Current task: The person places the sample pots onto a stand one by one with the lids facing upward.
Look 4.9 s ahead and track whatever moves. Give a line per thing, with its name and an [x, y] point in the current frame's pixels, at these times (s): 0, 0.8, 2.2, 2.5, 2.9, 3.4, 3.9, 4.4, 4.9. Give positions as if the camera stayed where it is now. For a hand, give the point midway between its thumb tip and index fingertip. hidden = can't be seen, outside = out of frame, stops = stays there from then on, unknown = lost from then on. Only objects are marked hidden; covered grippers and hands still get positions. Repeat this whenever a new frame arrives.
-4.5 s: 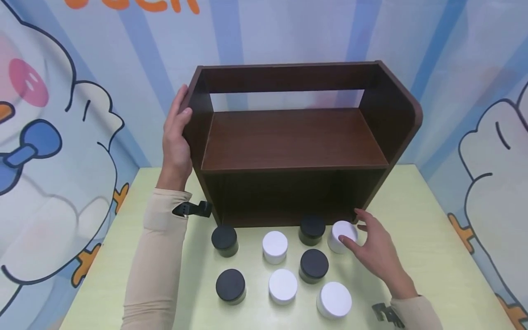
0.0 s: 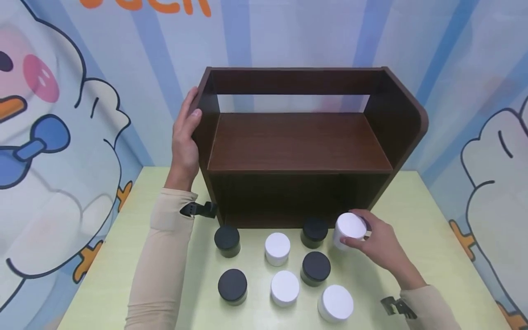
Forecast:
white sample pot: [349, 230] [338, 229] [314, 244] [310, 238] [300, 218] [301, 196] [294, 185] [286, 178] [284, 172]
right hand: [339, 222] [327, 221] [302, 236] [298, 229] [289, 212] [292, 190] [285, 180] [278, 174] [277, 167]

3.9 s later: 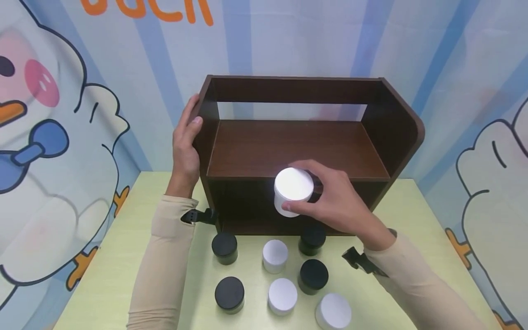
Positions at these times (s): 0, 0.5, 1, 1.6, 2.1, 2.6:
white sample pot: [293, 192] [285, 185] [284, 179] [281, 170] [274, 164] [268, 159]
right hand: [284, 187] [277, 180] [277, 174] [274, 164] [268, 157] [262, 154]

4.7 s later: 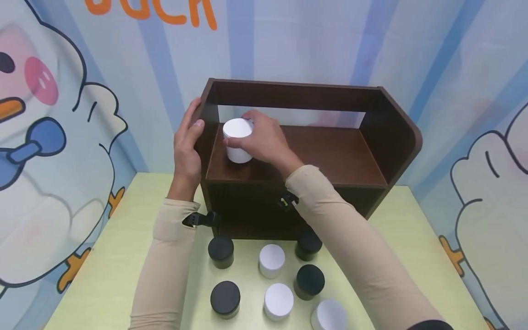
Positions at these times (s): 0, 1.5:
white sample pot: [238, 140] [228, 126]
right hand: [236, 133] [228, 119]

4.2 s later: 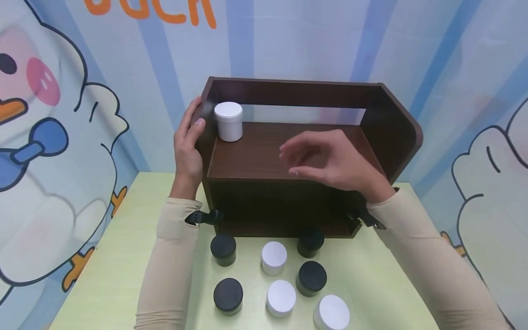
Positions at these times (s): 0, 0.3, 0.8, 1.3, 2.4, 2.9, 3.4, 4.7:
right hand: [284, 164] [292, 185] [295, 209] [301, 217] [304, 232] [303, 233] [303, 233] [305, 229]

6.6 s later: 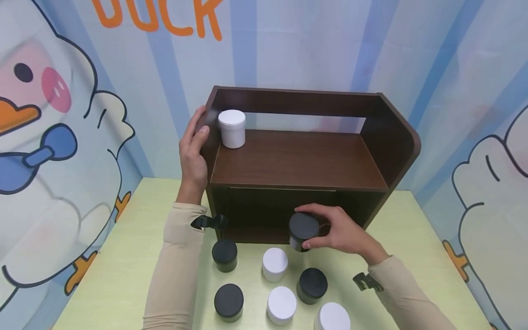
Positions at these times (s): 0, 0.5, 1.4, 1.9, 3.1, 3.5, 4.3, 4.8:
black sample pot: [304, 231] [300, 228] [296, 219] [294, 213] [277, 179] [272, 172] [251, 157] [237, 152]
right hand: [296, 224] [293, 220] [289, 211] [287, 205] [270, 173] [266, 165] [246, 148] [233, 144]

